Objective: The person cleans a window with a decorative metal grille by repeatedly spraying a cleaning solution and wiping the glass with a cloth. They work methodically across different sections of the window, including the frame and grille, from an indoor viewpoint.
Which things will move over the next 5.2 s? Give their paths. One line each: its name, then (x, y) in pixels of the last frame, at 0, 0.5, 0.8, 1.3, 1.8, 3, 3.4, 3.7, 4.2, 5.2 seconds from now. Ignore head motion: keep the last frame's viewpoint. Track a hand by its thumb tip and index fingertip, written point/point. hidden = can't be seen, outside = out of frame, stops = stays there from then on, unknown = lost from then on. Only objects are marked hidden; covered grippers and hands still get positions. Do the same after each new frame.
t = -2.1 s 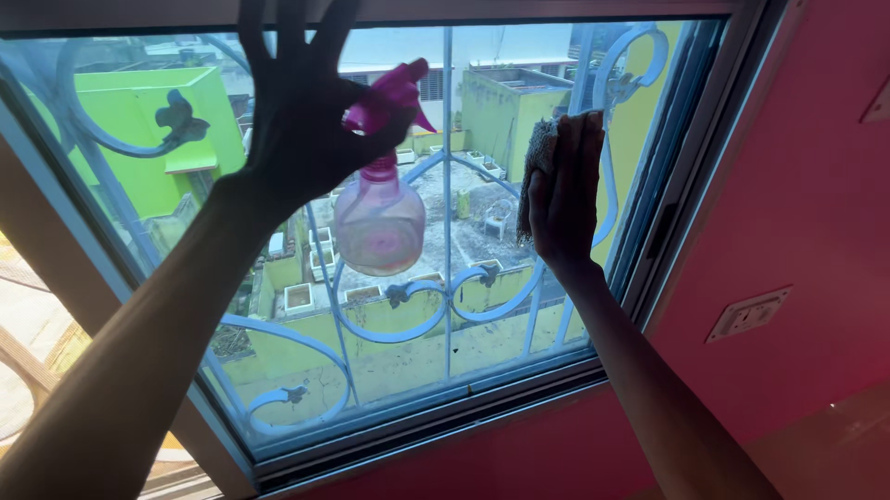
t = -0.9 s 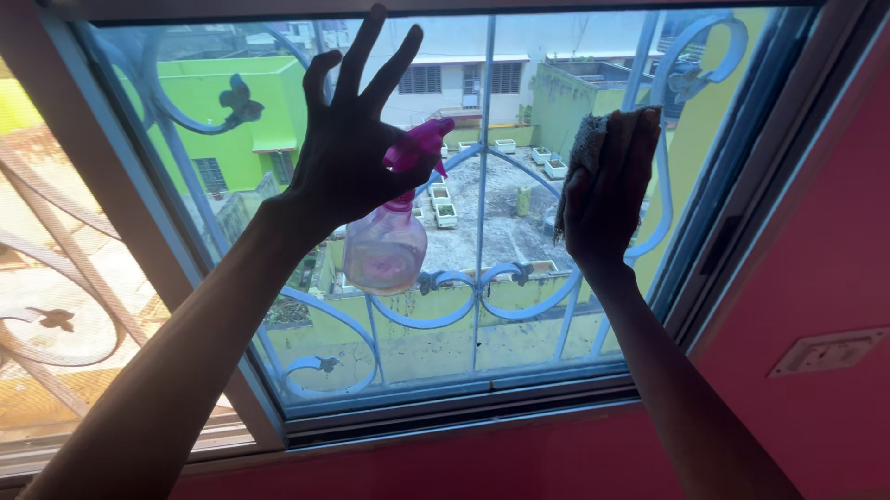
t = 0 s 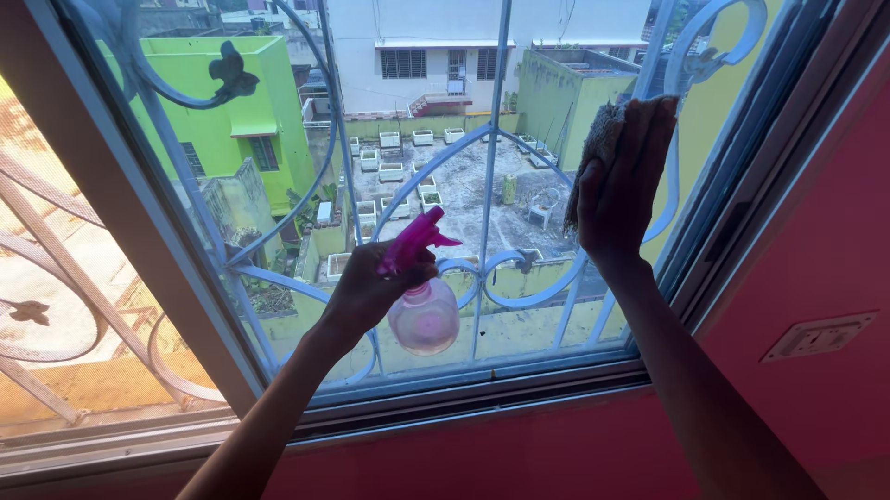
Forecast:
clear spray bottle with pink trigger: (420, 289) (414, 283) (398, 307) (418, 286) (412, 275) (364, 194) (329, 127) (333, 116) (330, 78) (230, 92)
grey frayed cleaning cloth: (615, 156) (609, 167) (605, 170) (606, 175) (591, 184) (555, 166) (556, 171) (557, 175) (555, 171) (455, 120)
left hand: (430, 277)/(432, 262) (408, 275)/(413, 254) (403, 280)/(412, 260) (440, 269)/(441, 233) (430, 255)/(415, 171) (452, 170)/(475, 109) (405, 117)/(426, 73) (409, 107)/(413, 36) (395, 41)/outside (296, 63)/outside
right hand: (598, 159)/(640, 105) (599, 171)/(636, 112) (593, 173)/(631, 117) (593, 174)/(634, 118) (576, 178)/(618, 128) (535, 169)/(562, 111) (542, 168)/(581, 115) (541, 167)/(584, 118) (540, 168)/(578, 115) (435, 132)/(445, 56)

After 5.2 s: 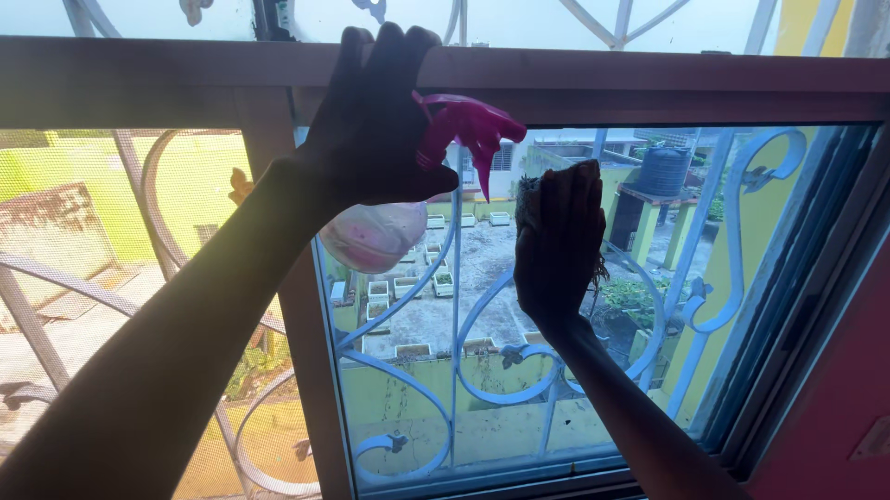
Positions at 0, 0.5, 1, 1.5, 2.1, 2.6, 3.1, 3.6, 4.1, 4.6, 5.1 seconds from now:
clear spray bottle with pink trigger: (389, 203) (386, 203) (403, 191) (438, 156) (330, 239) (321, 256) (324, 261) stops
grey frayed cleaning cloth: (556, 222) (551, 227) (527, 241) (524, 255) (522, 260) (519, 263) (408, 292) (421, 287) (425, 263) (401, 296) (411, 291)
left hand: (447, 181)/(422, 134) (457, 179)/(458, 116) (473, 173)/(502, 91) (508, 140)/(483, 79) (391, 220)/(406, 87) (376, 246)/(373, 177) (383, 243)/(361, 197) (386, 253)/(368, 195) (384, 257)/(361, 205) (386, 249)/(360, 202) (384, 253)/(359, 210)
right hand: (534, 231)/(553, 173) (528, 224)/(542, 181) (510, 237)/(520, 191) (506, 245)/(528, 200) (497, 255)/(528, 208) (500, 252)/(533, 208) (375, 286)/(372, 250) (386, 269)/(386, 237) (398, 247)/(403, 204) (368, 280)/(367, 244) (381, 273)/(378, 243)

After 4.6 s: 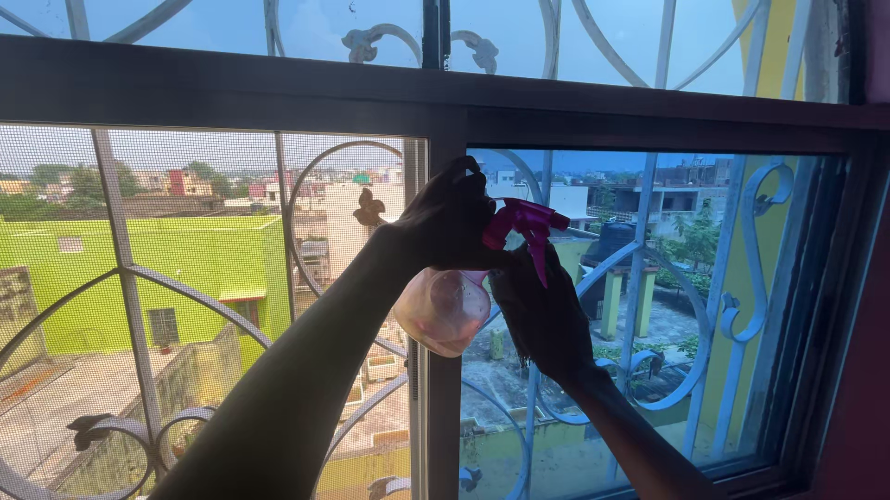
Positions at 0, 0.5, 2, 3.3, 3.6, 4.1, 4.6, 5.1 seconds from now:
grey frayed cleaning cloth: (534, 299) (537, 297) (552, 295) (534, 307) (507, 327) (581, 284) (555, 293) (565, 283)
left hand: (514, 262)/(485, 226) (513, 264)/(483, 232) (508, 276)/(488, 235) (518, 268)/(486, 244) (515, 271)/(487, 245) stops
right hand: (500, 288)/(502, 255) (506, 285)/(507, 257) (529, 295)/(531, 259) (513, 288)/(519, 255) (469, 319)/(478, 281) (569, 263)/(599, 240) (532, 283)/(539, 246) (543, 260)/(567, 228)

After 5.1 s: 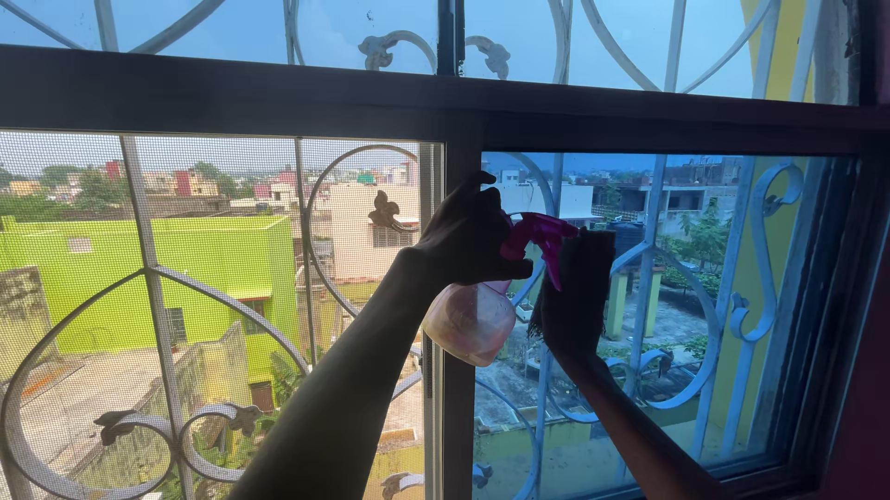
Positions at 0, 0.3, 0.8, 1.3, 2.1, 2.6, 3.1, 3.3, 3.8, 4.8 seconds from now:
clear spray bottle with pink trigger: (483, 289) (480, 294) (482, 292) (483, 295) (483, 299) (483, 295) (406, 241) (343, 190) (289, 196) (300, 170)
grey frayed cleaning cloth: (574, 282) (542, 315) (585, 277) (594, 278) (550, 215) (586, 230) (535, 130) (488, 110) (483, 123) (485, 128)
left hand: (533, 274)/(500, 251) (531, 277)/(498, 256) (531, 274)/(499, 251) (532, 278)/(501, 253) (536, 279)/(521, 239) (529, 278)/(502, 256) (436, 198)/(436, 193) (374, 133)/(375, 127) (357, 171)/(390, 124) (357, 146)/(336, 115)
right hand: (553, 259)/(576, 229) (516, 323)/(512, 283) (569, 270)/(579, 230) (561, 271)/(571, 239) (529, 239)/(528, 193) (552, 237)/(562, 190) (518, 143)/(536, 79) (460, 121)/(453, 66) (457, 115)/(433, 70) (448, 121)/(437, 78)

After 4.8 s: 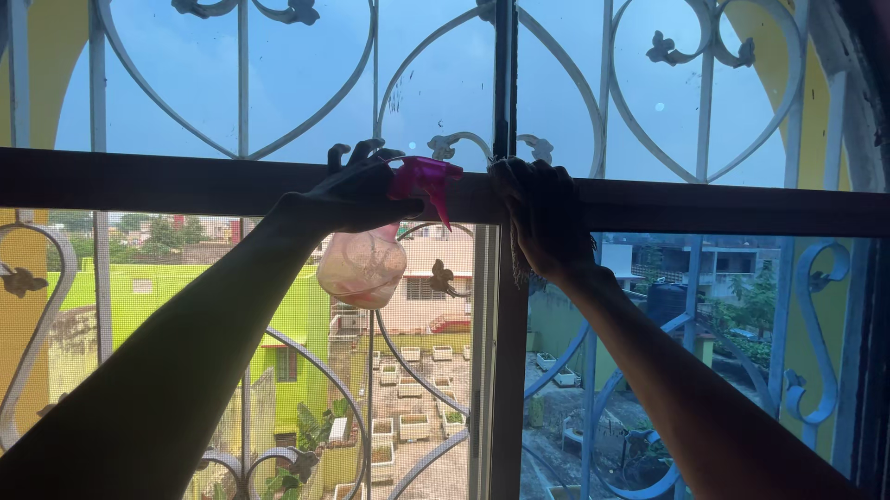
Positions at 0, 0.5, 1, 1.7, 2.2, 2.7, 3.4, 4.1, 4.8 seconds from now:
clear spray bottle with pink trigger: (375, 236) (363, 244) (368, 260) (371, 249) (367, 252) (369, 252) (369, 253) (363, 256) (336, 251)
grey frayed cleaning cloth: (537, 206) (529, 198) (533, 205) (535, 205) (528, 203) (528, 204) (506, 361) (538, 216) (565, 208)
left hand: (425, 217)/(406, 190) (412, 219)/(401, 192) (409, 224)/(405, 196) (413, 215)/(400, 190) (413, 226)/(396, 193) (418, 229)/(405, 193) (419, 230)/(395, 207) (414, 234)/(397, 188) (388, 244)/(398, 181)
right hand: (506, 200)/(497, 166) (496, 184)/(493, 162) (502, 180)/(502, 154) (503, 186)/(502, 164) (495, 182)/(496, 159) (495, 192)/(495, 164) (492, 381)/(475, 359) (505, 216)/(510, 187) (538, 221)/(553, 176)

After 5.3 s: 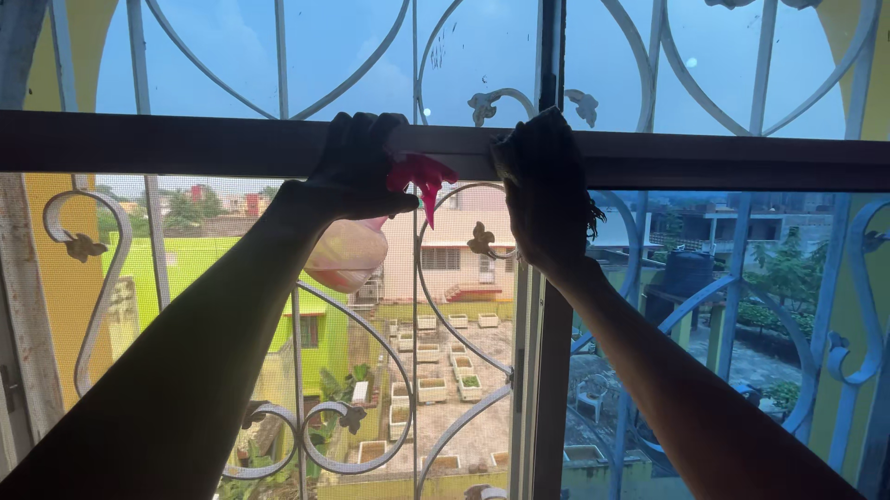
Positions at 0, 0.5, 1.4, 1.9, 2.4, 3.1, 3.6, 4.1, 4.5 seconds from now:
clear spray bottle with pink trigger: (359, 224) (351, 231) (378, 254) (378, 249) (387, 227) (378, 235) (406, 190) (440, 255) (458, 262)
grey frayed cleaning cloth: (544, 164) (566, 175) (558, 287) (551, 305) (546, 284) (602, 159) (590, 160) (561, 167) (570, 172)
left hand: (417, 211)/(411, 142) (404, 214)/(424, 169) (437, 235)/(408, 205) (433, 225)/(416, 181) (439, 198)/(431, 158) (435, 199)/(405, 189) (485, 152)/(505, 109) (505, 187)/(506, 201) (517, 186)/(505, 214)
right hand: (506, 174)/(506, 140) (537, 207)/(549, 166) (544, 307)/(533, 274) (545, 329)/(538, 284) (542, 304)/(528, 269) (578, 164)/(577, 130) (563, 161)/(570, 124) (550, 149)/(557, 116) (556, 152)/(566, 122)

